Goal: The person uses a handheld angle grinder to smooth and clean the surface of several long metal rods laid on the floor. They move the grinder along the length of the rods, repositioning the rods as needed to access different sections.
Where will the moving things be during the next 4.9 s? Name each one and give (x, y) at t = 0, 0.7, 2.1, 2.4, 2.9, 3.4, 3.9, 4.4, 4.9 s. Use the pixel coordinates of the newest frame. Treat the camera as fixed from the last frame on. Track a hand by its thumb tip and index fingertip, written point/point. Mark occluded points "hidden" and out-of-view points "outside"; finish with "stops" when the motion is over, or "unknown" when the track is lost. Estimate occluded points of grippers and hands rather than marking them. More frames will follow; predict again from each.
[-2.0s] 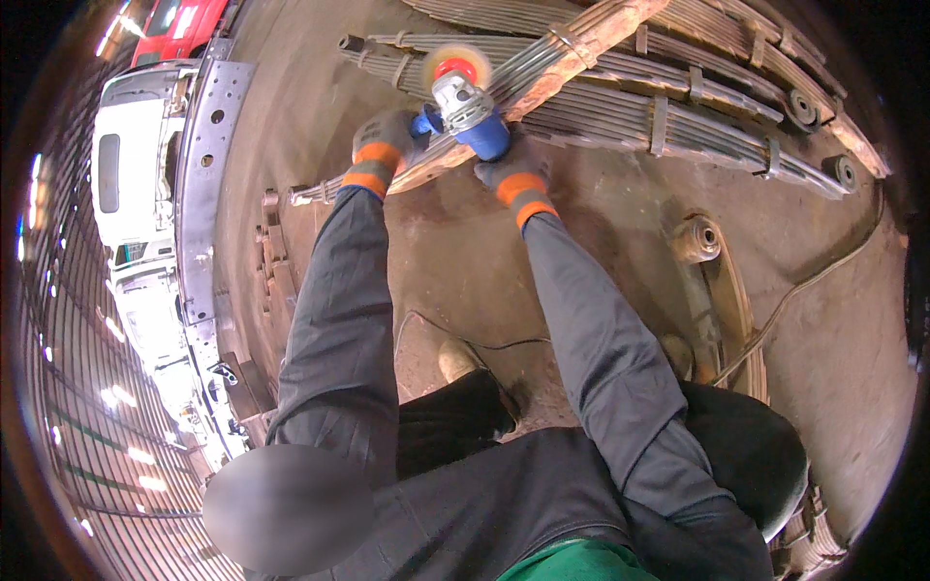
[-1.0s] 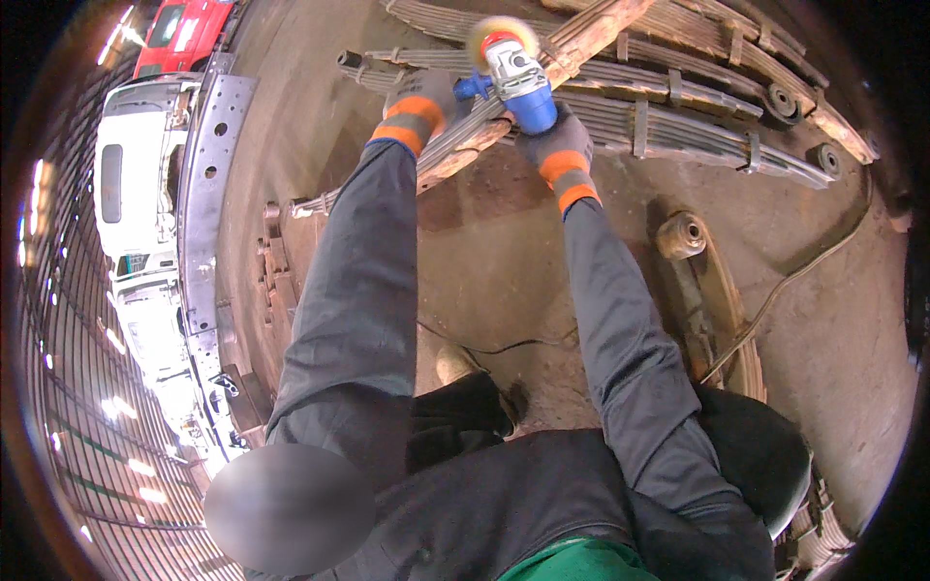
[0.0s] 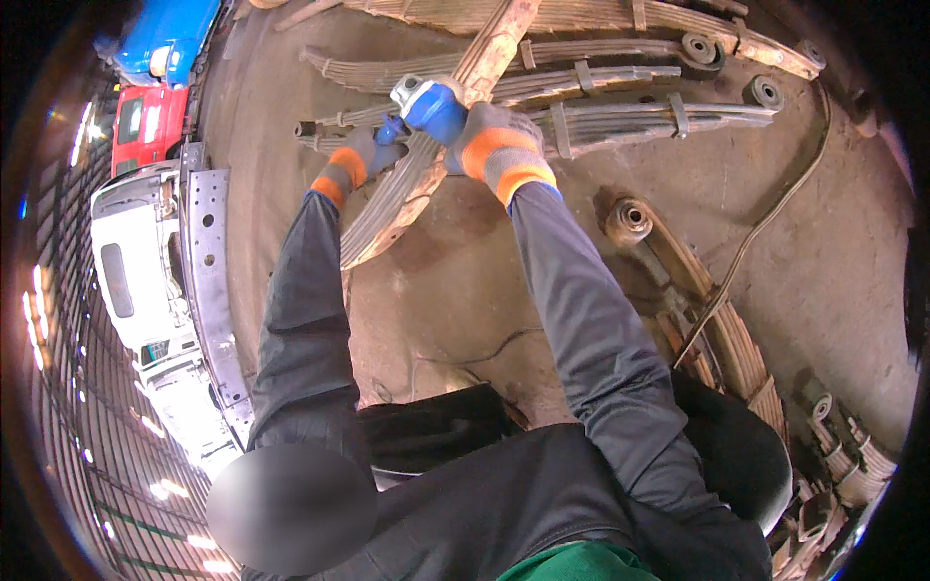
blue angle grinder with wire brush: (432, 109) (417, 107) (440, 115) (446, 118) (478, 109) (429, 108) (428, 115) (445, 75) (426, 87)
left hand: (404, 154)/(387, 151) (397, 158)/(383, 163) (404, 160)/(382, 155) (410, 163)/(387, 161) (431, 161)/(412, 157) (410, 160)/(397, 167) (398, 155)/(377, 153) (401, 118)/(381, 108) (398, 123)/(383, 119)
right hand: (468, 151)/(475, 133) (448, 147)/(454, 131) (459, 170)/(480, 150) (467, 174)/(487, 152) (505, 164)/(513, 145) (470, 149)/(477, 144) (448, 150)/(467, 139) (463, 122)/(479, 113) (454, 132)/(469, 113)

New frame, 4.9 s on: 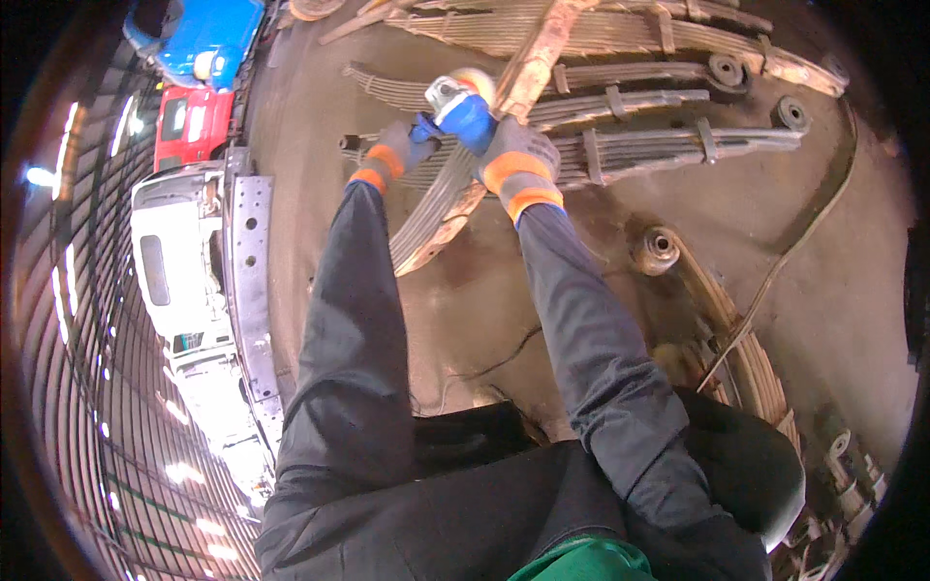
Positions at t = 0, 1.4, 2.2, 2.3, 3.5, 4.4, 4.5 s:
blue angle grinder with wire brush: (462, 112) (523, 54) (577, 59) (589, 68) (501, 99) (511, 89) (518, 82)
left hand: (436, 145)/(422, 141) (511, 106)/(504, 106) (555, 130)/(551, 122) (567, 138)/(563, 131) (430, 94)/(435, 89) (445, 89)/(445, 86) (449, 80)/(449, 77)
right hand: (487, 159)/(503, 139) (573, 87)/(571, 58) (628, 115)/(631, 69) (637, 119)/(640, 72) (476, 149)/(495, 134) (486, 137)/(508, 119) (494, 130)/(516, 113)

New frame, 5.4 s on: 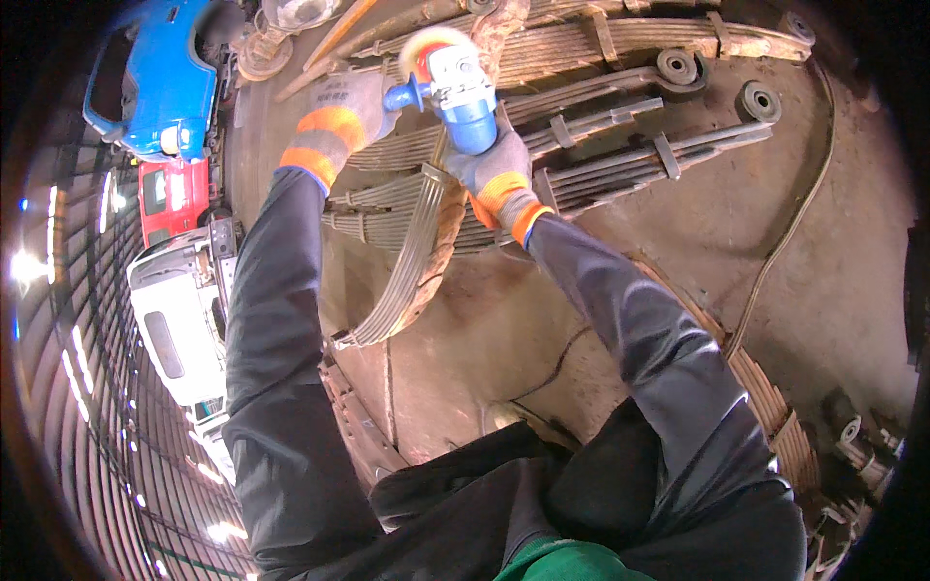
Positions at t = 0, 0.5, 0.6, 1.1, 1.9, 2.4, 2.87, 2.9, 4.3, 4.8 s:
blue angle grinder with wire brush: (461, 93) (430, 155) (428, 166) (425, 165) (432, 170) (437, 150) (442, 134) (442, 134) (451, 74) (455, 82)
left hand: (390, 107)/(384, 105) (373, 177)/(371, 173) (371, 193)/(369, 189) (374, 202)/(369, 198) (381, 204)/(376, 198) (380, 184)/(378, 179) (382, 161)/(379, 158) (382, 159)/(379, 156) (388, 96)/(384, 89) (391, 92)/(388, 88)
right hand: (448, 149)/(468, 130) (429, 212)/(446, 188) (429, 223)/(446, 201) (433, 223)/(449, 199) (441, 225)/(454, 198) (441, 207)/(457, 182) (439, 188)/(455, 166) (440, 186)/(456, 164) (446, 131)/(463, 111) (444, 132)/(465, 111)

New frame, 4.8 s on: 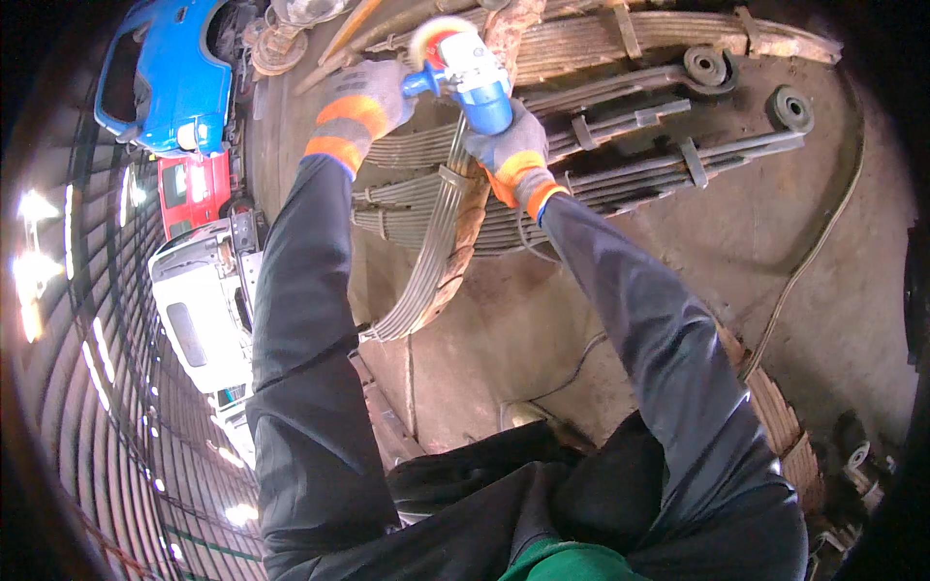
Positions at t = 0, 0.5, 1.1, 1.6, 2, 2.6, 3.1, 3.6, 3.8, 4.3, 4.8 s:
blue angle grinder with wire brush: (474, 77) (475, 54) (481, 54) (464, 102) (451, 172) (465, 138) (468, 116) (465, 121) (455, 171) (459, 173) (480, 130)
left hand: (407, 89)/(404, 84) (402, 72)/(400, 69) (414, 70)/(403, 68) (403, 132)/(396, 131) (395, 205)/(395, 199) (404, 165)/(400, 162) (402, 140)/(399, 135) (397, 142)/(394, 137) (393, 202)/(397, 192) (401, 206)/(397, 202) (459, 179)/(450, 177)
right hand: (463, 130)/(486, 106) (469, 114)/(491, 90) (470, 116)/(496, 90) (472, 168)/(492, 136) (457, 225)/(473, 202) (461, 197)/(479, 164) (450, 175)/(478, 145) (451, 178)/(474, 155) (451, 222)/(468, 199) (462, 227)/(471, 202) (520, 187)/(529, 149)

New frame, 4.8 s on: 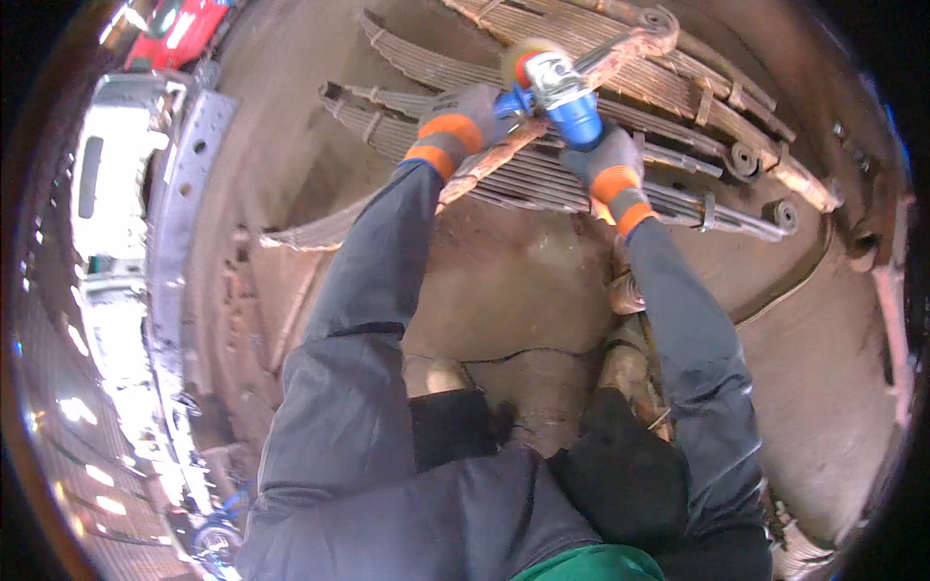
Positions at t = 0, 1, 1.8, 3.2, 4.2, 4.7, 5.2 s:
blue angle grinder with wire brush: (561, 93) (574, 74) (575, 84) (533, 116) hidden hidden hidden
left hand: (514, 118)/(499, 113) (551, 112)/(536, 112) (543, 122)/(524, 119) (475, 144)/(472, 136) (439, 447)/(468, 412) (435, 546)/(483, 523) (475, 431)/(486, 431)
right hand: (566, 154)/(584, 132) (595, 131)/(621, 102) (595, 144)/(620, 114) (541, 170)/(556, 159) unknown

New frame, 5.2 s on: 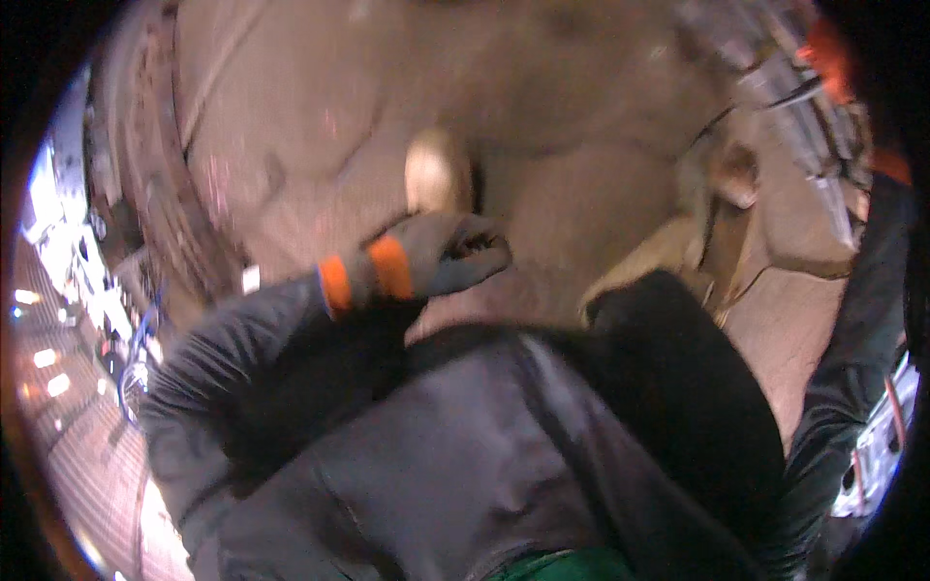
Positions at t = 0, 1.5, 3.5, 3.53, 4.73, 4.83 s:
blue angle grinder with wire brush: hidden outside (754, 42) (761, 47) (782, 42) (790, 41)
left hand: (495, 265)/(497, 262) outside (706, 50)/(688, 23) (713, 56)/(690, 26) (727, 33)/(698, 7) (740, 44)/(711, 15)
right hand: outside outside (744, 108)/(768, 104) (748, 111)/(772, 104) (771, 98)/(782, 86) (777, 104)/(789, 88)

